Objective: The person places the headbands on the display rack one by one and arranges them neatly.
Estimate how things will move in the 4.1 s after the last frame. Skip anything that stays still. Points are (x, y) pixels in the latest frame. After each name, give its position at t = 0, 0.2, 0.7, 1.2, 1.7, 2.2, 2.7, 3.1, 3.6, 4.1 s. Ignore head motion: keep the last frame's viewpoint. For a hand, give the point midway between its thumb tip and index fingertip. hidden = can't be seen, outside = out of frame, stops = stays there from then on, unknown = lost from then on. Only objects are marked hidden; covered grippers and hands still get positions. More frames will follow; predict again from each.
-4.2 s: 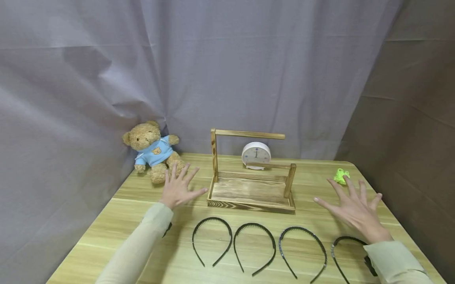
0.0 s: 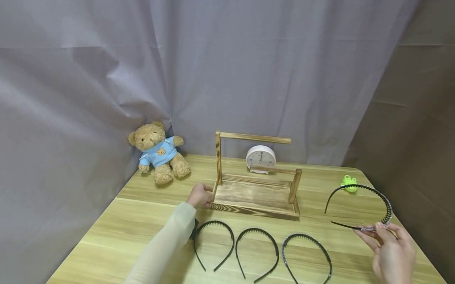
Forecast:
black toothed headband with silver-white decoration: (379, 193) (373, 190) (364, 183) (350, 173) (336, 163) (329, 158) (324, 155) (322, 147) (313, 143) (309, 139)
right hand: (383, 224) (377, 220) (368, 212) (354, 201) (340, 191) (333, 185) (328, 181) (324, 174) (317, 169) (313, 164)

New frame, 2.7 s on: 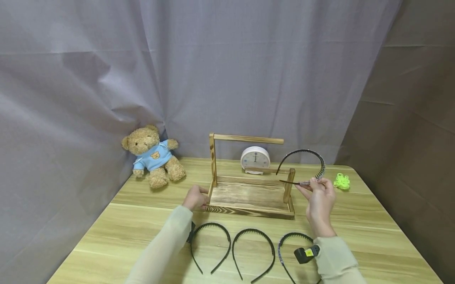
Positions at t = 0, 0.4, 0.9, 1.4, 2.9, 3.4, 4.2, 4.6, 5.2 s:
black toothed headband with silver-white decoration: (316, 154) (313, 146) (305, 142) (300, 139) (282, 136) (278, 137) (273, 135) (271, 135) (268, 135)
right hand: (320, 180) (317, 172) (309, 168) (305, 163) (288, 160) (283, 159) (279, 158) (276, 158) (273, 157)

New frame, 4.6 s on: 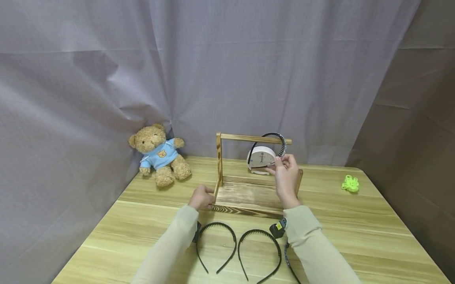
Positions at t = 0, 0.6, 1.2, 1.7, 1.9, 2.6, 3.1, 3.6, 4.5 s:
black toothed headband with silver-white decoration: (279, 135) (276, 135) (272, 134) (267, 132) (264, 132) (260, 133) (256, 132) (252, 131) (234, 132)
right hand: (284, 158) (281, 158) (277, 158) (273, 156) (270, 157) (268, 157) (264, 156) (259, 155) (243, 156)

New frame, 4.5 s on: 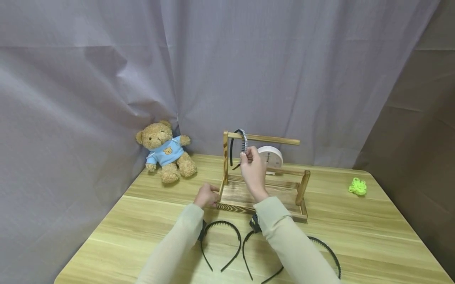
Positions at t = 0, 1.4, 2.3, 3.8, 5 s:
right hand: (250, 155) (253, 167) (271, 184) (298, 210) (328, 229)

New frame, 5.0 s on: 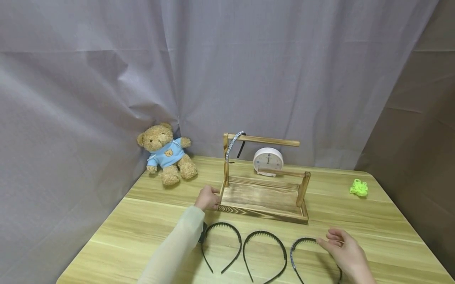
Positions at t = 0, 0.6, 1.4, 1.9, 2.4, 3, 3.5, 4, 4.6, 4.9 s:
black toothed headband with blue-purple decoration: (310, 239) (310, 239) hidden hidden (326, 223) (337, 210) (349, 201) (350, 188) (357, 186) (363, 186)
right hand: (328, 231) (341, 258) unknown

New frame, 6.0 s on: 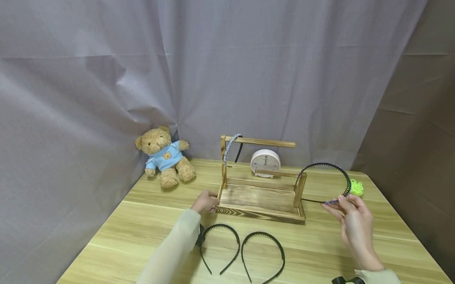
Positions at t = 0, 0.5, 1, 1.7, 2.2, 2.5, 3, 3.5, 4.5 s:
black toothed headband with blue-purple decoration: (339, 169) (335, 163) (333, 159) (328, 154) (321, 152) (319, 150) (314, 147) (310, 146) (299, 141)
right hand: (345, 195) (340, 189) (336, 185) (331, 180) (323, 177) (320, 175) (315, 172) (311, 170) (301, 166)

